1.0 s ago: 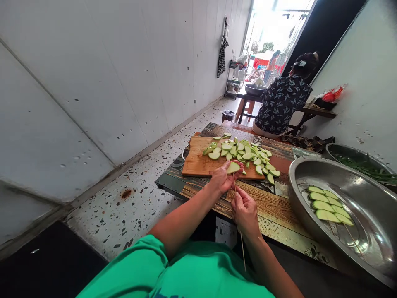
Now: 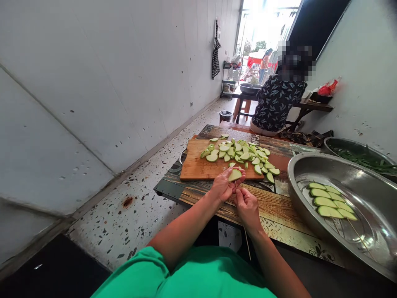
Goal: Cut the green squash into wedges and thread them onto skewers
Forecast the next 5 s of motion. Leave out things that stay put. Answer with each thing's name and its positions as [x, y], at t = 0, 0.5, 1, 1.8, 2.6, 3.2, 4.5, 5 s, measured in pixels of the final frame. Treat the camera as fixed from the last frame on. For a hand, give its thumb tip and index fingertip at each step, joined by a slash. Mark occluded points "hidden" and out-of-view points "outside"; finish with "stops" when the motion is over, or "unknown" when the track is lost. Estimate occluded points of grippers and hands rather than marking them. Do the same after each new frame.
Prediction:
bamboo skewer: [243, 222] [233, 201] [242, 209] [242, 193] [235, 194] [238, 200] stops
half-moon green squash slice: [234, 175] [225, 168] [239, 179] [241, 185] [234, 194] [239, 201] stops
half-moon green squash slice: [212, 157] [212, 157] [212, 157] [215, 158] [219, 158] [223, 162] [224, 161] [223, 159]
left hand: [234, 167]/[238, 169] [222, 158]/[226, 160] [241, 171]/[243, 175] [214, 163]/[218, 157] [216, 155]/[222, 156] [222, 158]/[225, 157] [223, 155]/[223, 156] [220, 154]/[222, 155]
right hand: [235, 188]/[232, 195] [234, 206]/[229, 209] [239, 200]/[234, 205] [243, 196]/[236, 198] [240, 205]/[233, 208] [243, 214]/[237, 214] [242, 210]/[234, 211] [242, 216]/[235, 214]

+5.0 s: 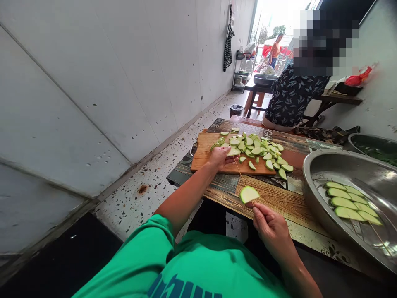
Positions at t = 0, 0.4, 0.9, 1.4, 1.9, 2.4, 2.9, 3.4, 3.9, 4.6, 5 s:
left hand: [231, 148]/[233, 148] [231, 147]/[234, 146] [232, 148]/[234, 148] [232, 149]/[233, 150] [235, 148]/[234, 150] [237, 148]/[235, 151] [237, 149]/[238, 151] [230, 145]/[245, 150] [224, 146]/[239, 152] [219, 148]/[233, 149] [221, 148]/[235, 149]

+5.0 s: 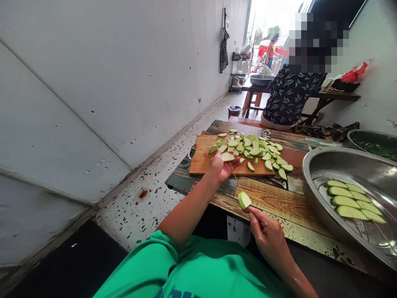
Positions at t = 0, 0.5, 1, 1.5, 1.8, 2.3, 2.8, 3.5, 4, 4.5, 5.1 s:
bamboo skewer: [244, 198] [245, 199] [245, 199] [247, 197] [248, 197] [246, 197] [246, 196] [245, 193] [244, 193] [244, 191] [244, 189]
half-moon green squash slice: [244, 199] [246, 200] [245, 201] [246, 198] [248, 197] [245, 196] [246, 195] [245, 192] [244, 191] [245, 189] [243, 185]
half-moon green squash slice: [228, 156] [230, 159] [232, 160] [234, 160] [237, 160] [234, 162] stops
left hand: [218, 150]/[232, 151] [226, 153]/[236, 153] [227, 155]/[236, 156] [229, 154]/[237, 155] [233, 153]/[234, 155] [234, 155]/[233, 156] [235, 155]/[234, 156] [236, 155]/[234, 157] stops
right hand: [249, 214]/[241, 213] [251, 214]/[242, 213] [249, 214]/[241, 213] [250, 212]/[242, 208] [251, 210]/[243, 209] [248, 206]/[241, 207] [248, 205]/[241, 207] [246, 201]/[240, 205] [244, 201]/[240, 207] [246, 197]/[239, 198] [243, 192]/[237, 193]

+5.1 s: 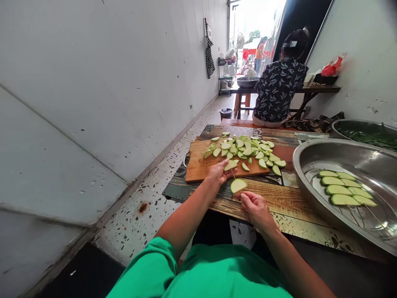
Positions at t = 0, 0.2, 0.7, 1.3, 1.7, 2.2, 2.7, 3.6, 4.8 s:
bamboo skewer: [240, 190] [239, 188] [236, 187] [238, 184] [247, 181] [249, 179] [250, 179] [245, 181] [229, 185]
half-moon green squash slice: [238, 185] [237, 183] [234, 182] [236, 177] [247, 176] [249, 176] [249, 177] [245, 178] [229, 184]
half-moon green squash slice: [231, 165] [231, 165] [229, 165] [233, 168] [246, 165] [248, 165] [248, 166] [243, 167] [223, 175]
left hand: [229, 160]/[229, 160] [230, 161]/[229, 162] [228, 159]/[227, 161] [233, 162]/[233, 164] [222, 155]/[220, 153] [219, 154]/[218, 151] [219, 157]/[219, 153] [217, 158]/[215, 154] [210, 151]/[213, 147]
right hand: [239, 193]/[235, 195] [238, 191]/[235, 195] [234, 191]/[232, 193] [235, 185]/[233, 189] [245, 184]/[240, 187] [249, 186]/[243, 188] [248, 186]/[243, 188] [245, 186]/[239, 188] [232, 194]/[228, 195]

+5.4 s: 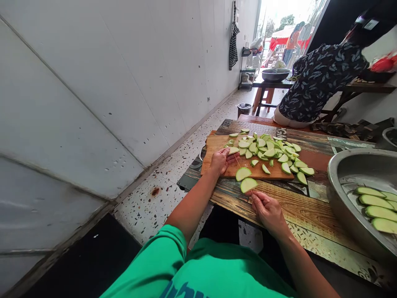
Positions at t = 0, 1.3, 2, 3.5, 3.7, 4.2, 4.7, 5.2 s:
bamboo skewer: [249, 185] [249, 185] [255, 188] [258, 191] stops
half-moon green squash slice: [249, 185] [249, 184] [255, 186] [258, 189] [259, 192] stops
half-moon green squash slice: [243, 174] [243, 173] [250, 174] [252, 177] [253, 180] stops
green squash wedge: [233, 151] [236, 151] [243, 153] stops
left hand: [230, 149]/[232, 147] [235, 146]/[234, 145] [242, 148]/[241, 146] stops
right hand: [250, 195]/[245, 196] [251, 194]/[245, 196] [257, 197]/[250, 199] [261, 200]/[253, 201] [262, 205]/[254, 204] stops

